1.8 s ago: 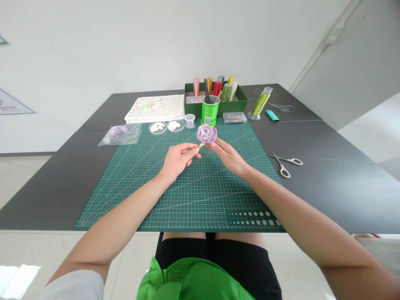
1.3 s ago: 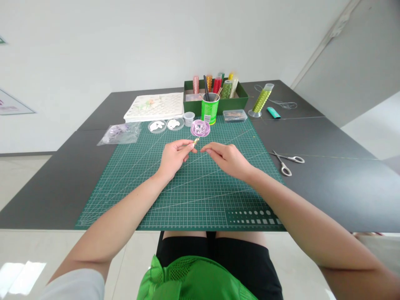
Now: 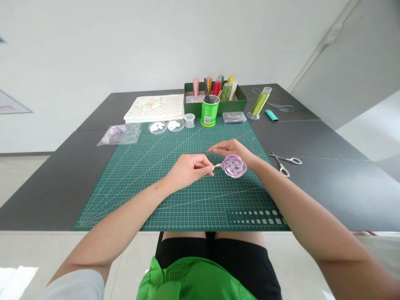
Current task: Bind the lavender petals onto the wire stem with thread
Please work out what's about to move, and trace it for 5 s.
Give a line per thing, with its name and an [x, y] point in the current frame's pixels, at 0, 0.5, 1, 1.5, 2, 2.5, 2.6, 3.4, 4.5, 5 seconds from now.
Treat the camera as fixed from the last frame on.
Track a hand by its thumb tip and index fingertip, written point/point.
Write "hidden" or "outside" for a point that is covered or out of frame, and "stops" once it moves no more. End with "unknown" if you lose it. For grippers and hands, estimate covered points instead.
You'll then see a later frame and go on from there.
lavender flower on wire stem: [233, 167] [205, 131] [195, 128] [228, 170] [236, 177] [216, 140] [209, 133] [199, 128] [226, 166] [231, 177]
thin green thread: [209, 152] [213, 157] [222, 162] [219, 154] [210, 149] [210, 154] [210, 151] [214, 153] [208, 156] [207, 157]
left hand: [213, 168]/[212, 173] [196, 144]/[195, 149] [190, 142]/[188, 147] [212, 175]/[210, 179] [219, 182]/[215, 185] [207, 154]/[205, 158] [202, 148]/[200, 152] [194, 142]/[196, 141] [206, 170]/[211, 173] [210, 174]/[213, 177]
right hand: [211, 151]/[207, 155] [216, 156]/[214, 160] [221, 156]/[223, 165] [227, 146]/[221, 154] [214, 144]/[209, 148] [212, 153]/[210, 157] [213, 150]/[211, 154] [215, 151]/[214, 157] [226, 143]/[209, 157] [221, 143]/[208, 158]

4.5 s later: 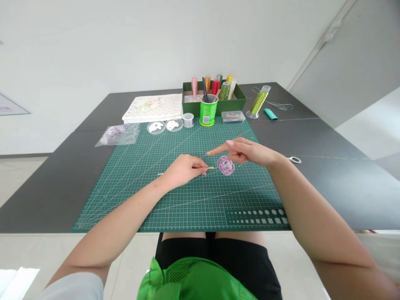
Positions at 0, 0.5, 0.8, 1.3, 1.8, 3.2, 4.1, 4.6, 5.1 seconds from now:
lavender flower on wire stem: [225, 166] [230, 177] [229, 165] [213, 140] [208, 135] [201, 128] [218, 166] [230, 182] [222, 152]
thin green thread: [207, 156] [206, 157] [207, 156] [223, 148] [205, 146] [200, 147] [206, 157] [209, 158] [209, 152]
left hand: [205, 169]/[210, 172] [209, 174]/[212, 177] [209, 164]/[209, 167] [201, 151]/[204, 149] [200, 148]/[202, 147] [196, 144]/[198, 142] [203, 166]/[203, 170] [210, 181]/[211, 184] [206, 159]/[205, 162]
right hand: [224, 143]/[208, 157] [219, 142]/[207, 158] [219, 139]/[210, 160] [226, 129]/[217, 152] [209, 144]/[199, 142] [201, 149]/[199, 151] [209, 155]/[211, 163] [210, 155]/[209, 159] [208, 154]/[218, 160]

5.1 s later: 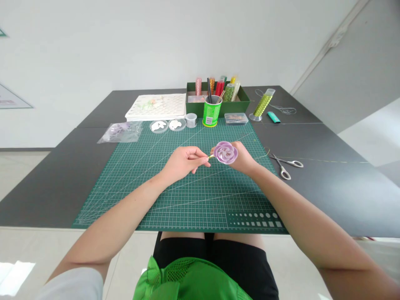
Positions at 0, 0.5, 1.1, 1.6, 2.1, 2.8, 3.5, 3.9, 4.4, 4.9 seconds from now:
lavender flower on wire stem: [225, 153] [200, 125] [216, 162] [228, 183] [231, 181] [197, 122] [206, 133] [214, 153] [229, 180] [232, 182]
left hand: [209, 159]/[207, 163] [196, 141]/[194, 145] [201, 159]/[200, 163] [208, 178]/[209, 182] [211, 174]/[210, 177] [196, 141]/[195, 145] [195, 146]/[194, 148] [198, 160]/[198, 163] [208, 180]/[209, 182] [211, 182]/[210, 184]
right hand: [210, 155]/[220, 161] [212, 151]/[212, 156] [214, 156]/[211, 160] [213, 154]/[211, 157] [213, 153]/[213, 156] [211, 153]/[207, 157] [214, 154]/[210, 157] [214, 156]/[213, 161] [213, 153]/[211, 157] [211, 151]/[211, 155]

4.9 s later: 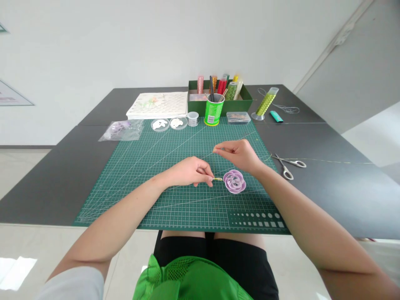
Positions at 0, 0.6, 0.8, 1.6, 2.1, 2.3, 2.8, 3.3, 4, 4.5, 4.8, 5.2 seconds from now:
lavender flower on wire stem: [234, 182] [223, 145] [201, 124] [197, 124] [203, 133] [213, 148] [221, 164] [228, 171] [237, 187] [232, 162] [215, 137] [206, 128]
thin green thread: [213, 152] [213, 152] [211, 151] [208, 151] [208, 155] [208, 156] [212, 157] [213, 156] [213, 147] [212, 151] [210, 151] [230, 137]
left hand: [213, 181]/[212, 183] [207, 152]/[206, 152] [198, 142]/[198, 137] [194, 141]/[196, 139] [191, 144]/[194, 144] [195, 154]/[200, 155] [203, 161]/[206, 166] [208, 168]/[212, 168] [215, 175]/[214, 177] [212, 162]/[212, 161] [201, 145]/[204, 143] [201, 144]/[203, 142]
right hand: [213, 150]/[212, 154] [217, 152]/[216, 157] [215, 152]/[212, 157] [214, 151]/[209, 157] [213, 155]/[208, 161] [214, 156]/[208, 162] [216, 156]/[210, 163] [219, 151]/[212, 158] [219, 144]/[212, 148] [215, 150]/[212, 154] [213, 151]/[210, 154] [228, 131]/[232, 137]

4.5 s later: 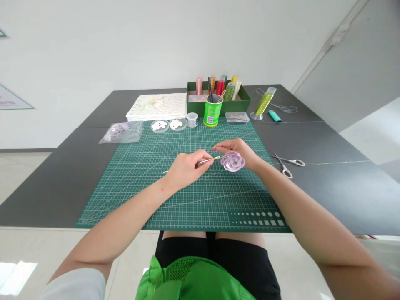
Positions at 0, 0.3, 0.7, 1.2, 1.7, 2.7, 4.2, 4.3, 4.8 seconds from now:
lavender flower on wire stem: [232, 162] [214, 137] [205, 129] [213, 136] [214, 137] [214, 132] [216, 128] [218, 127] [211, 135]
thin green thread: [212, 151] [210, 151] [229, 137] [249, 135] stops
left hand: [212, 162]/[211, 161] [201, 146]/[203, 144] [201, 144]/[203, 143] [207, 150]/[210, 149] [210, 151]/[213, 152] [211, 155]/[213, 152] [210, 150]/[211, 146] [210, 152]/[212, 147] [210, 150]/[208, 156]
right hand: [215, 150]/[212, 154] [213, 151]/[210, 155] [227, 132]/[231, 137] [208, 150]/[199, 144] [210, 146]/[210, 150] [214, 144]/[212, 147] [217, 142]/[216, 145] [218, 141]/[216, 144] [214, 145]/[213, 148]

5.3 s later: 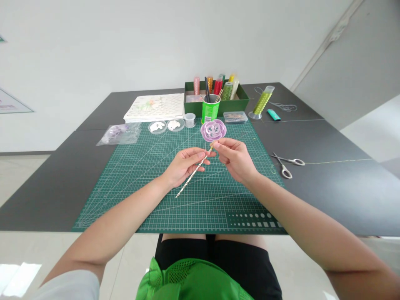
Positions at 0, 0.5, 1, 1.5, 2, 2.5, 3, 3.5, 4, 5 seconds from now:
lavender flower on wire stem: [213, 132] [212, 138] [211, 139] [209, 138] [210, 136] [208, 136] [210, 138] [206, 135] [208, 137] [202, 130]
thin green thread: [247, 135] [247, 135] [247, 135] [247, 135] [247, 135] [247, 135] [247, 135] [247, 135] [247, 135] [210, 146]
left hand: [208, 154]/[210, 155] [209, 156]/[207, 158] [209, 155]/[211, 155] [209, 154]/[209, 159] [212, 158]/[211, 156] [209, 153]/[212, 162] [209, 154]/[211, 160] [208, 156]/[208, 165] [208, 157]/[207, 167] [201, 149]/[199, 163]
right hand: [213, 143]/[212, 148] [210, 147]/[211, 150] [209, 147]/[210, 152] [208, 149]/[210, 151] [210, 146]/[210, 149] [210, 148]/[209, 150] [209, 148]/[209, 152] [208, 150]/[208, 149] [208, 151]/[208, 150] [210, 146]/[207, 145]

